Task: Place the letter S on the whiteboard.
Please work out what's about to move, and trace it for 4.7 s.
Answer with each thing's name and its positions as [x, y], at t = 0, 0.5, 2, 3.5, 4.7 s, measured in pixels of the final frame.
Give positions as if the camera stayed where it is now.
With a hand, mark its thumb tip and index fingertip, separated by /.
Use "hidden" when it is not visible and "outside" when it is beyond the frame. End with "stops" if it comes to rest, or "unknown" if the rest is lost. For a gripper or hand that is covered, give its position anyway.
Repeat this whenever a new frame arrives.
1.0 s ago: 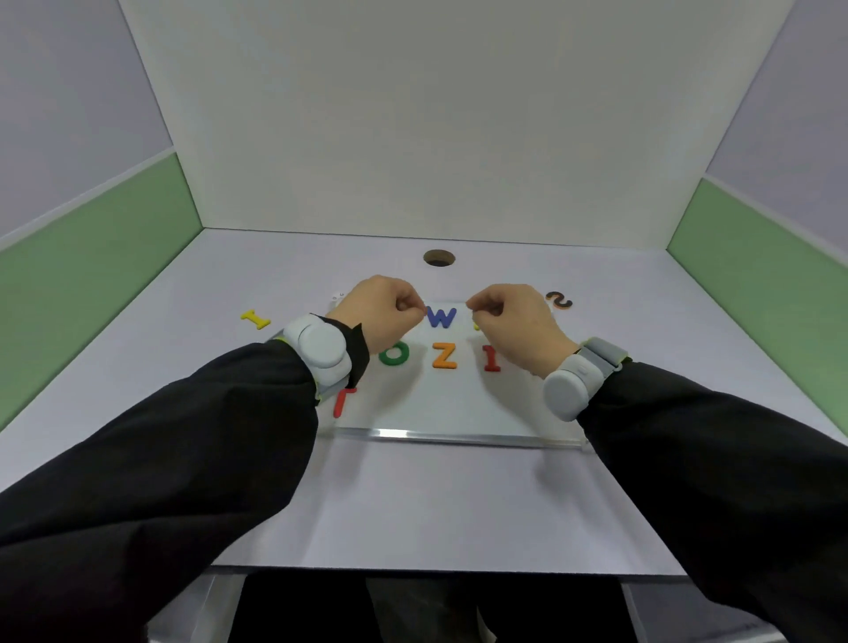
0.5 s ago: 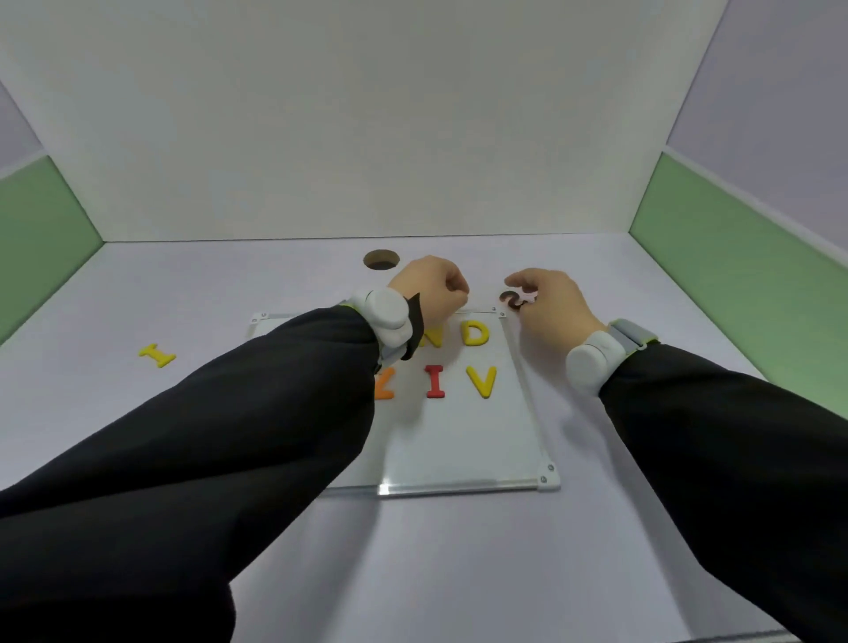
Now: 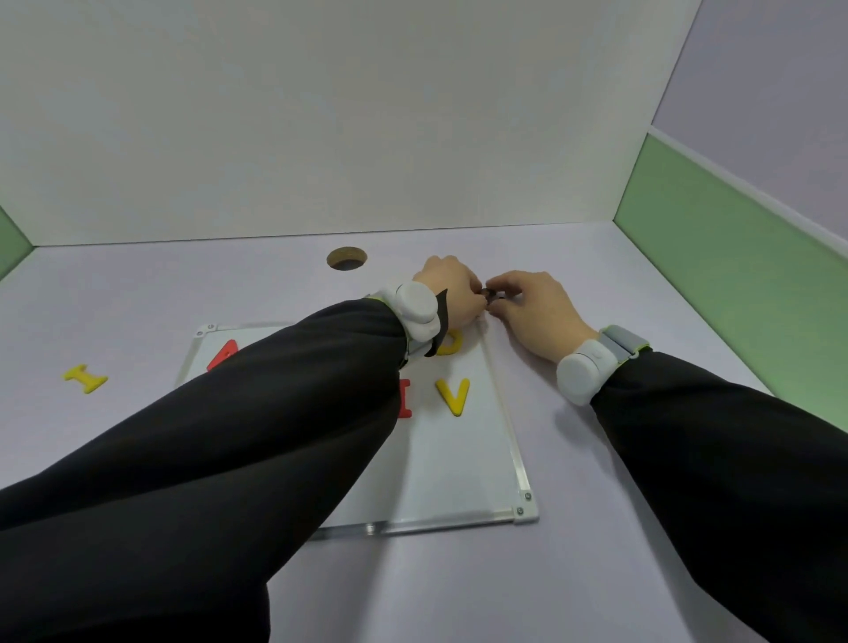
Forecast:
orange letter S magnet: [489, 293] [476, 274] [254, 488] [249, 498] [250, 496]
left hand: [479, 292]/[477, 295] [469, 268]/[464, 280] [232, 471]/[242, 436] [248, 501]/[249, 461] [137, 417]/[152, 404]
right hand: [494, 299]/[486, 288] [494, 260]/[485, 256] [267, 451]/[261, 446] [274, 458]/[253, 459] [184, 403]/[159, 400]

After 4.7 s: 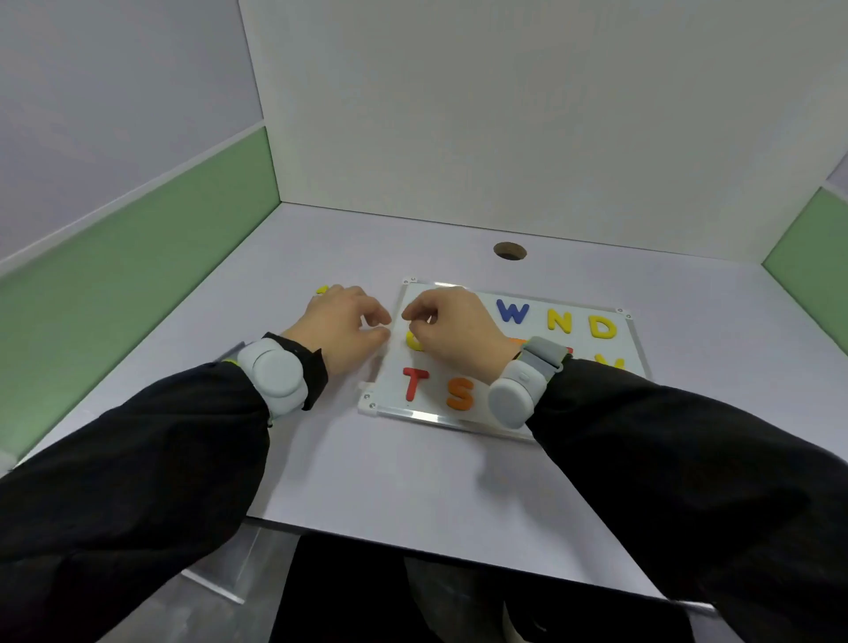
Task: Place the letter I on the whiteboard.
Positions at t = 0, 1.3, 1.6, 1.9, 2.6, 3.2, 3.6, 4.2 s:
yellow letter I magnet: [325, 290] [352, 272] [395, 286] [451, 317] [530, 398] [527, 407] stops
left hand: [388, 322]/[391, 318] [342, 257]/[338, 270] [389, 285]/[385, 302] [440, 317]/[438, 334] [511, 393]/[510, 398] [520, 408]/[513, 409] [516, 404]/[513, 407] [513, 403]/[510, 405]
right hand: [423, 319]/[402, 314] [372, 278]/[364, 284] [412, 277]/[404, 277] [463, 299]/[457, 301] [534, 375]/[529, 373] [527, 380]/[523, 375] stops

